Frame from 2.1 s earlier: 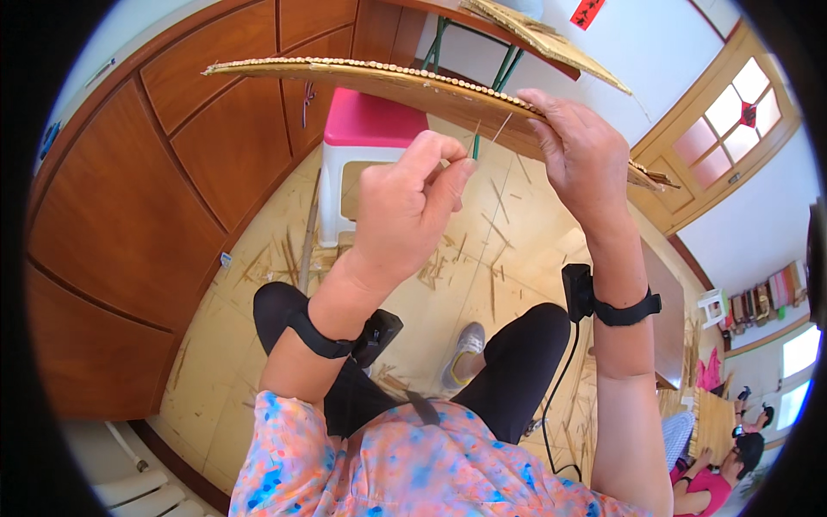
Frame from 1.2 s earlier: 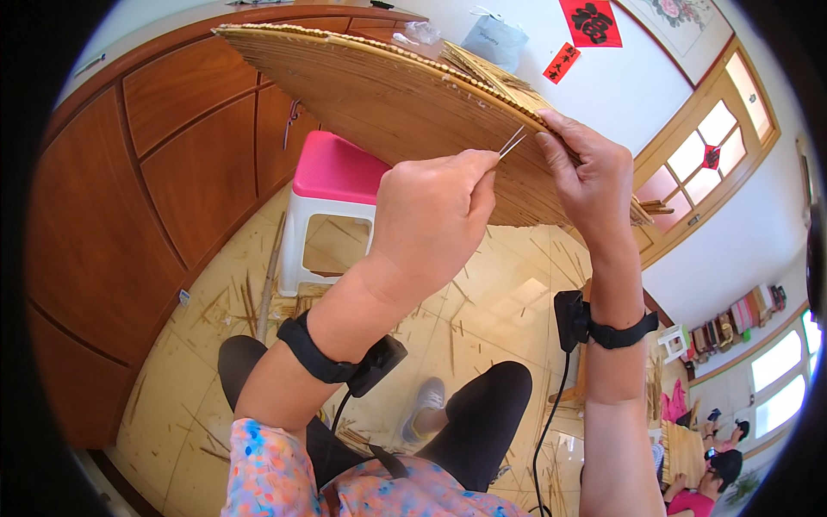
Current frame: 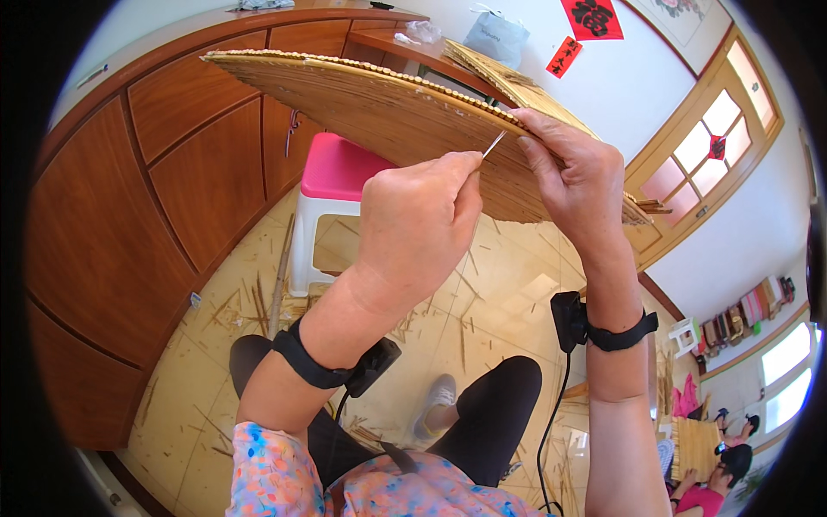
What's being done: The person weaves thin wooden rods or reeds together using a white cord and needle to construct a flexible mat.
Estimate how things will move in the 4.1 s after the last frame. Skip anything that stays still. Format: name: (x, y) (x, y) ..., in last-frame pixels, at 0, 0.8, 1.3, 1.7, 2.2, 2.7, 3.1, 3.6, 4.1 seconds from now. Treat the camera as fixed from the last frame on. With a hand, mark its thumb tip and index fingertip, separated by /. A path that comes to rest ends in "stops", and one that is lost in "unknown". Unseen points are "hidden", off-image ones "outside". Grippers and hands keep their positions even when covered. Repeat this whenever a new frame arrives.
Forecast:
woven reed mat: (413, 119) (416, 126) (418, 131) (384, 228) (379, 263) (392, 255) (407, 249) (408, 261) (387, 274)
metal sewing needle: (492, 146) (493, 155) (492, 163) (410, 327) (384, 380) (380, 373) (351, 344) (313, 302) hidden
white cord: (496, 143) (498, 154) (496, 160) (416, 321) hidden hidden hidden (329, 337) (334, 352)
left hand: (470, 176)/(476, 158) (469, 186)/(476, 168) (470, 198)/(473, 184) (400, 350)/(403, 335) (383, 389)/(387, 378) (374, 380)/(377, 377) (365, 313)/(369, 312) (321, 313)/(327, 311) (319, 328)/(321, 328)
right hand: (531, 143)/(523, 116) (528, 152)/(523, 127) (521, 161)/(517, 135) (447, 316)/(435, 288) (415, 374)/(409, 354) (415, 372)/(414, 349) (420, 372)/(418, 347) (410, 377)/(404, 355) (405, 371)/(397, 373)

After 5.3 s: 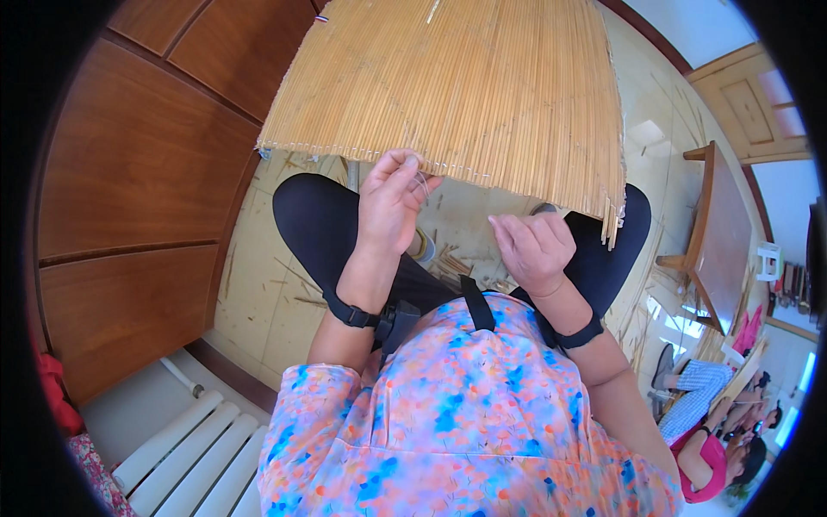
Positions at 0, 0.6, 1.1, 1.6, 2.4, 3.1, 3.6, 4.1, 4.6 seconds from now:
woven reed mat: (459, 80) (446, 38) outside outside outside outside outside (457, 68) (457, 90)
metal sewing needle: (416, 145) (389, 93) (429, 11) outside outside outside (486, 80) (478, 207) hidden
white cord: (423, 185) (400, 141) outside outside outside outside (487, 66) hidden hidden
left hand: (409, 158)/(412, 157) (386, 116)/(392, 110) (447, 15)/(459, 21) outside outside outside (468, 109)/(476, 92) (463, 219)/(471, 209) (467, 225)/(471, 218)
right hand: (499, 220)/(505, 211) (535, 141)/(512, 108) outside unknown

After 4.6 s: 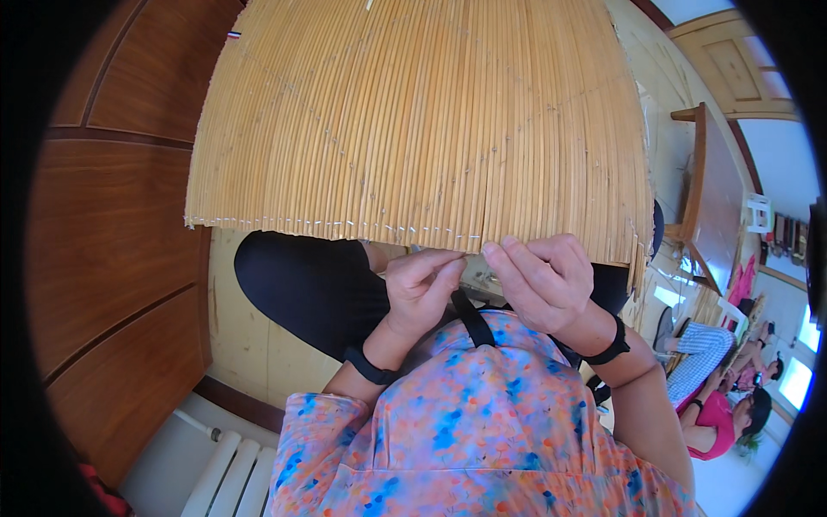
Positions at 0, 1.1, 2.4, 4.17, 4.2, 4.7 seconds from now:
woven reed mat: (426, 103) (419, 99) (419, 93) (463, 74) stops
left hand: (457, 264)/(460, 254) (463, 268)/(460, 260) (461, 266)/(464, 259) (386, 267)/(376, 243) (389, 262)/(380, 240) (467, 208)/(463, 204)
right hand: (514, 280)/(496, 245) (508, 274)/(489, 246) (499, 279)/(475, 248) (496, 244)/(481, 223) (493, 243)/(481, 224) (491, 247)/(488, 237)

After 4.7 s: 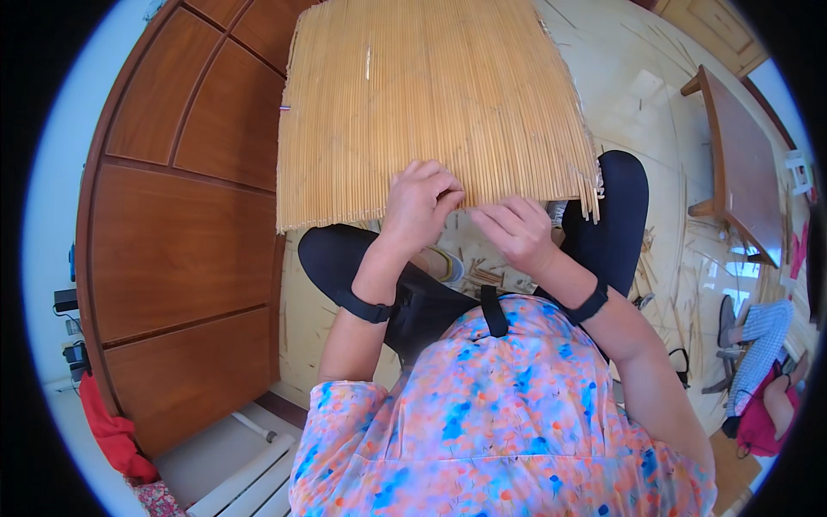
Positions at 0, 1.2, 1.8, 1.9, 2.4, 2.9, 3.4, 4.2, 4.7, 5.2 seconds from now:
woven reed mat: (426, 101) (432, 104) (451, 100) (448, 102) (437, 108) (436, 114) stops
metal sewing needle: hidden (466, 198) (391, 45) (381, 12) (310, 34) hidden hidden hidden hidden hidden
white cord: hidden hidden (448, 141) (455, 142) (403, 135) (430, 175) (431, 175) (431, 175) (433, 175) (426, 174)
left hand: (458, 195)/(454, 193) (461, 188)/(458, 185) (346, 37)/(367, 36) (379, 34)/(399, 34) (330, 54)/(337, 54) (429, 206)/(435, 199) (433, 211)/(442, 204) (435, 220)/(434, 212) (433, 213)/(444, 205) (445, 210)/(446, 206)
right hand: (485, 224)/(477, 214) (462, 205)/(466, 208) (461, 205)/(470, 221) (463, 203)/(472, 221) (471, 205)/(469, 215) (475, 211)/(474, 218) stops

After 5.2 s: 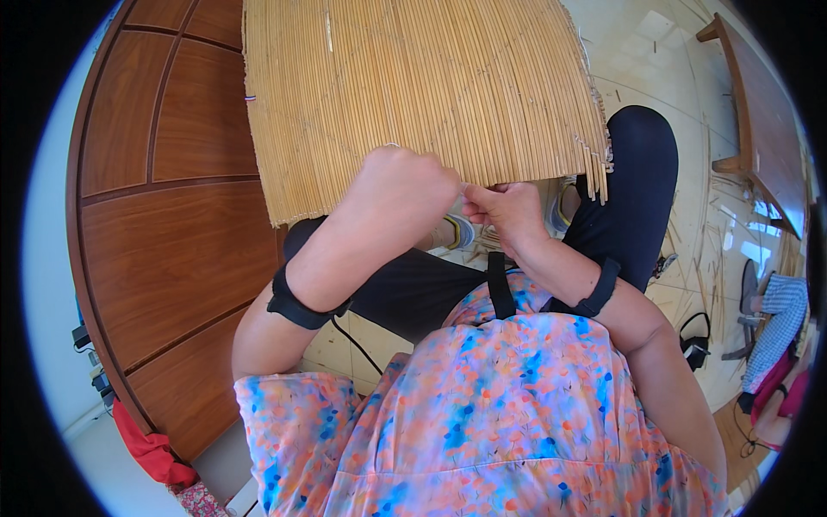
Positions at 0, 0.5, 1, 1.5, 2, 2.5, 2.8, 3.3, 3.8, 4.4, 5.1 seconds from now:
woven reed mat: (411, 80) (410, 80) (410, 80) (411, 76) (407, 74) (385, 49) (357, 50) outside (576, 75) (596, 105) (576, 230)
metal sewing needle: hidden hidden hidden hidden hidden hidden hidden hidden (664, 148) (681, 137) hidden
white cord: (402, 152) (394, 152) (387, 152) (386, 150) (385, 154) (380, 148) (393, 94) hidden (658, 60) (694, 84) (755, 144)
left hand: (428, 192)/(428, 188) (436, 190)/(432, 187) (451, 194)/(445, 191) (463, 188)/(455, 176) (475, 190)/(467, 176) (381, 226)/(385, 203) (265, 151)/(304, 113) outside outside (459, 5)/(473, 45) (683, 176)/(749, 189)
right hand: (463, 186)/(464, 193) (463, 184)/(463, 188) (461, 184)/(464, 192) (461, 180)/(465, 190) (469, 173)/(466, 187) (467, 137)/(463, 155) (545, 74)/(524, 110) unknown

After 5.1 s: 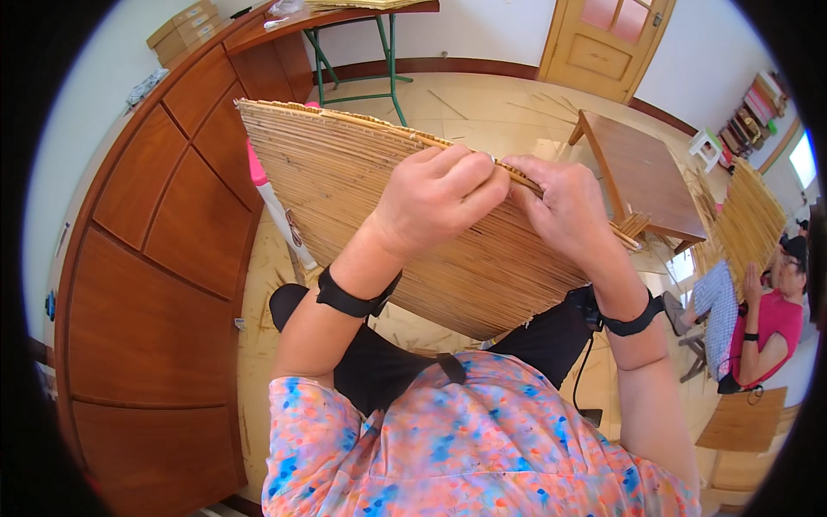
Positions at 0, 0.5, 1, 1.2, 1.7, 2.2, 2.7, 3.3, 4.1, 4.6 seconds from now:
woven reed mat: (446, 239) (432, 261) (417, 230) (421, 236) (405, 245) (365, 211) (215, 119) (215, 158) (195, 139) (194, 139)
metal sewing needle: hidden hidden hidden hidden hidden (416, 263) (240, 280) (261, 161) (244, 123) (236, 102)
white cord: (495, 160) (468, 180) (452, 207) (394, 257) (430, 236) (448, 216) (342, 89) (254, 135) (242, 108) (236, 93)
left hand: (476, 192)/(495, 175) (458, 209)/(471, 195) (431, 244)/(434, 248) (309, 332)/(308, 342) (400, 241)/(406, 235) (386, 272)/(403, 253) (259, 300)/(240, 275) (267, 220)/(256, 186) unknown
right hand: (509, 187)/(506, 164) (489, 197)/(480, 174) (473, 187)/(471, 171) (474, 193)/(472, 177) (462, 215)/(459, 198) (508, 180)/(498, 151) (401, 33)/outside (287, 100)/(264, 80) (266, 70)/(251, 50) (262, 72)/(244, 57)

